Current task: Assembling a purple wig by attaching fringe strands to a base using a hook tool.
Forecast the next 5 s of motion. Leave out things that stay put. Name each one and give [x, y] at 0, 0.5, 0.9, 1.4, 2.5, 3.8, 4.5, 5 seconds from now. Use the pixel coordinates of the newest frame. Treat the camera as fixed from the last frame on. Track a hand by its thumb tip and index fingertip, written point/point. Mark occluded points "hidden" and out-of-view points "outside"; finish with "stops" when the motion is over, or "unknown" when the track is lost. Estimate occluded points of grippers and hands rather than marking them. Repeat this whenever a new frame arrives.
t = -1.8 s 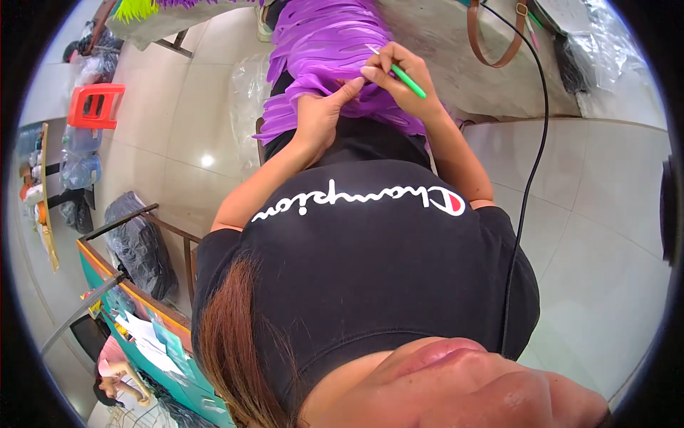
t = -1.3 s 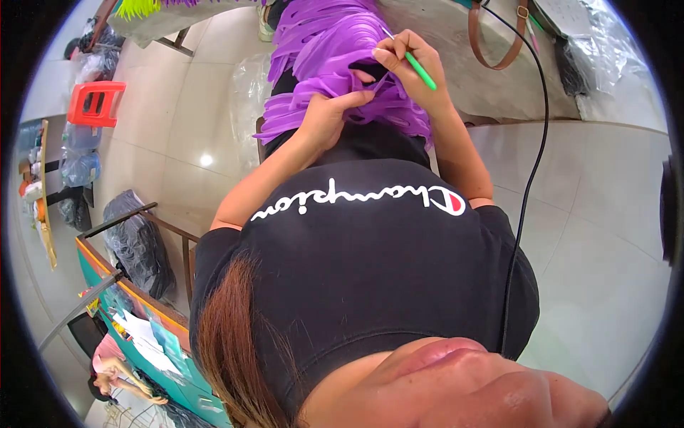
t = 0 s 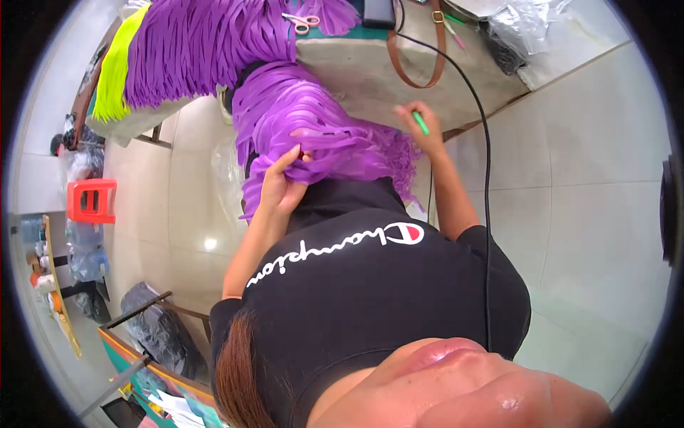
green-handled hook tool: [420, 122] [352, 123] [349, 140] [361, 123] [352, 137] [353, 125] [368, 108] [338, 139]
purple slitted fringe piece: [326, 148] [307, 135] [300, 138] [288, 149] [296, 154] [290, 157] [295, 155] [287, 158]
left hand: [294, 148]/[298, 139] [262, 148]/[281, 124] [269, 148]/[293, 128] [297, 141]/[299, 130] [303, 148]/[301, 135] [295, 144]/[298, 136] [293, 145]/[297, 137] [298, 146]/[301, 141]
right hand: [401, 112]/[406, 114] [317, 123]/[326, 117] [317, 139]/[327, 131] [331, 126]/[328, 124] [325, 125]/[319, 120] [323, 132]/[320, 134] [328, 122]/[326, 122] [306, 133]/[322, 130]

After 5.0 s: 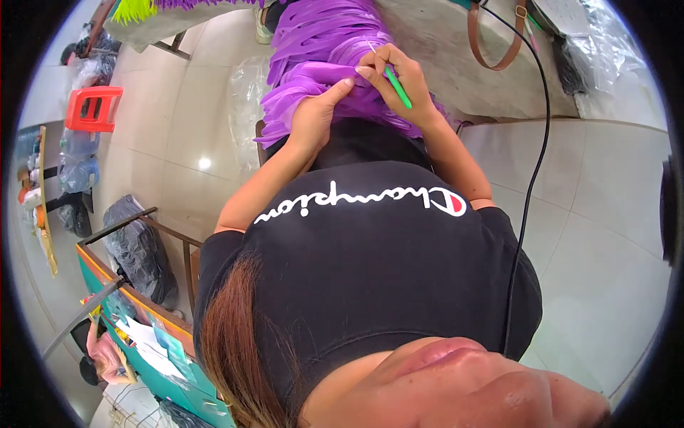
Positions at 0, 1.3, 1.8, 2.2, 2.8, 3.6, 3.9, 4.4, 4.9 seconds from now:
green-handled hook tool: [397, 86] [385, 93] [405, 104] [506, 122] [469, 96] [427, 75] [439, 52] [392, 102] [389, 103]
purple slitted fringe piece: [333, 88] [342, 90] [352, 88] [356, 87] [359, 86] [345, 87] [355, 90] [343, 91] [340, 93]
left hand: [350, 79]/[353, 75] [361, 89]/[359, 86] [345, 74]/[353, 70] [318, 68]/[322, 63] [348, 70]/[356, 72] [356, 79]/[356, 65] [355, 78]/[359, 67] [342, 76]/[349, 66] [345, 79]/[352, 71]
right hand: [363, 69]/[382, 70] [354, 73]/[376, 75] [373, 81]/[398, 87] [487, 94]/[491, 96] [457, 75]/[449, 77] [388, 67]/[385, 69] [404, 53]/[397, 57] [371, 78]/[367, 66] [373, 73]/[369, 65]

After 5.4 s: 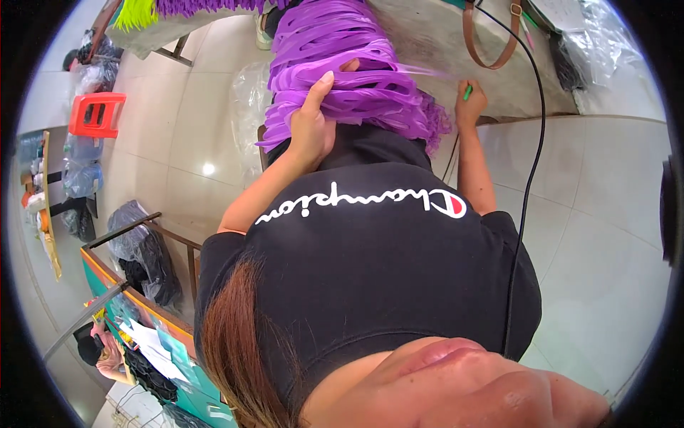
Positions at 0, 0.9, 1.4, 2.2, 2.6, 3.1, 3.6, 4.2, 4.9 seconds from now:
green-handled hook tool: [467, 92] [422, 76] [421, 66] [429, 77] [420, 84] [465, 31] [452, 58] [434, 97] [429, 95]
purple slitted fringe piece: [351, 94] [355, 90] [347, 83] [349, 80] [346, 85] [358, 80] [355, 83] [344, 88] [349, 89]
left hand: [327, 73]/[349, 61] [342, 72]/[349, 68] [350, 79]/[354, 66] [343, 74]/[348, 63] [343, 76]/[348, 64] [332, 71]/[340, 68] [348, 81]/[348, 75] [353, 86]/[354, 76] [356, 88]/[358, 78]
right hand: [462, 83]/[465, 81] [390, 67]/[382, 64] [388, 65]/[379, 66] [394, 61]/[383, 59] [384, 69]/[374, 65] [448, 15]/[441, 18] outside [433, 101]/[415, 84] [431, 100]/[408, 90]

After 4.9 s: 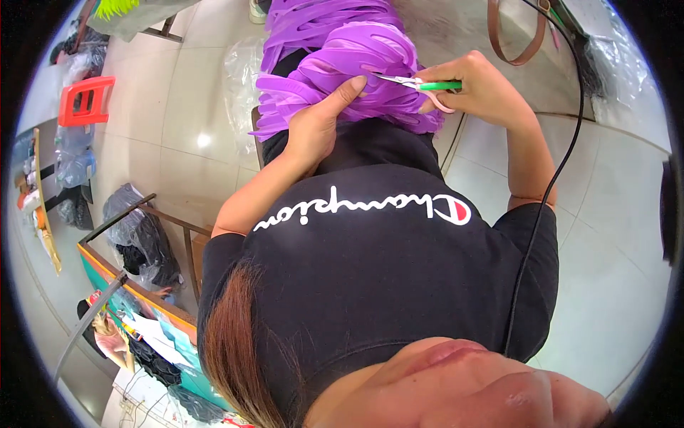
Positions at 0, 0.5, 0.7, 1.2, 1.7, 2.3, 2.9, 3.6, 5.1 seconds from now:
green-handled hook tool: [439, 86] [471, 48] [446, 47] [378, 51] [357, 82] [481, 75] [466, 60] [408, 40] [369, 82]
small pink-handled scissors: [413, 83] [456, 35] [446, 14] outside outside stops
purple slitted fringe piece: [351, 77] [355, 75] [363, 77] [348, 74] [354, 75] [357, 71] [347, 66] [330, 69] [323, 77]
left hand: [358, 77]/[360, 64] [354, 75]/[355, 65] [344, 67]/[346, 60] [330, 60]/[336, 54] [337, 70]/[340, 63] [318, 60]/[337, 46] [281, 55]/[295, 38] [323, 58]/[319, 42] [333, 63]/[334, 52]
right hand: [440, 92]/[415, 78] [453, 50]/[440, 34] outside [381, 41]/[363, 30] [360, 76]/[360, 66] [480, 79]/[484, 76] [457, 59]/[456, 63] [369, 39]/[356, 38] [358, 60]/[345, 47]

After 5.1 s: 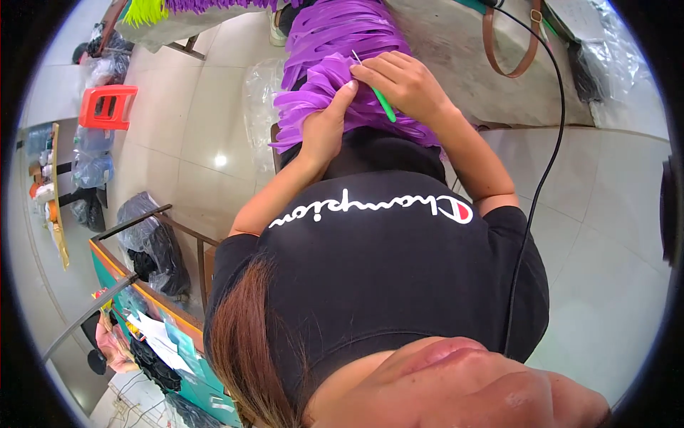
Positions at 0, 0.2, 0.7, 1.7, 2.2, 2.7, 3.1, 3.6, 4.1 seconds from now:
green-handled hook tool: [382, 101] [387, 106] [462, 81] [444, 74] [432, 117] [495, 91] [468, 69] [439, 80] [452, 109]
purple slitted fringe piece: [340, 94] [339, 91] [357, 93] [398, 42] [339, 33] stops
purple slitted fringe piece: hidden hidden hidden [361, 119] [349, 114] [331, 68] [340, 86] [356, 83] [360, 95]
left hand: [349, 83]/[350, 73] [351, 87]/[352, 77] [329, 81]/[338, 70] outside [286, 117]/[278, 106] [228, 33]/[231, 35] [225, 30]/[216, 26] [323, 111]/[307, 125] [316, 76]/[338, 71]
right hand: [371, 81]/[360, 68] [368, 86]/[361, 75] [453, 62]/[457, 61] [416, 64]/[443, 65] [413, 105]/[437, 100] [458, 66]/[489, 79] [439, 57]/[465, 61] [418, 70]/[442, 76] [418, 91]/[452, 95]

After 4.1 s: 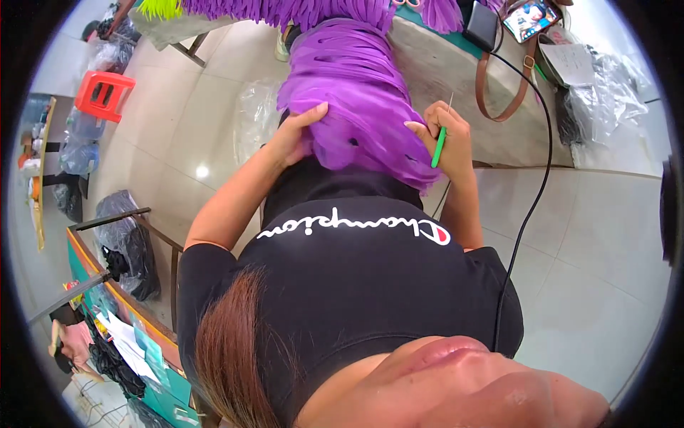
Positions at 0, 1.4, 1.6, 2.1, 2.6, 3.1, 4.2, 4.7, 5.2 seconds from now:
green-handled hook tool: [439, 144] [422, 140] [418, 123] [416, 125] [408, 137] [413, 145] [402, 154] [401, 135] [400, 148]
purple slitted fringe piece: [358, 123] [352, 133] [351, 133] [351, 132] [351, 129] [352, 129] [341, 129] stops
left hand: [318, 100]/[337, 98] [342, 113]/[346, 101] [346, 116]/[348, 102] [348, 118]/[346, 101] [343, 111]/[344, 97] [342, 111]/[343, 98] [346, 117]/[348, 106] [348, 117]/[348, 103] [348, 123]/[349, 114]
right hand: [410, 125]/[441, 131] [401, 112]/[394, 110] [381, 117]/[375, 114] [376, 117]/[374, 114] [380, 110]/[378, 101] [387, 120]/[373, 106] [368, 128]/[367, 126] [365, 111]/[379, 114] [356, 123]/[383, 128]

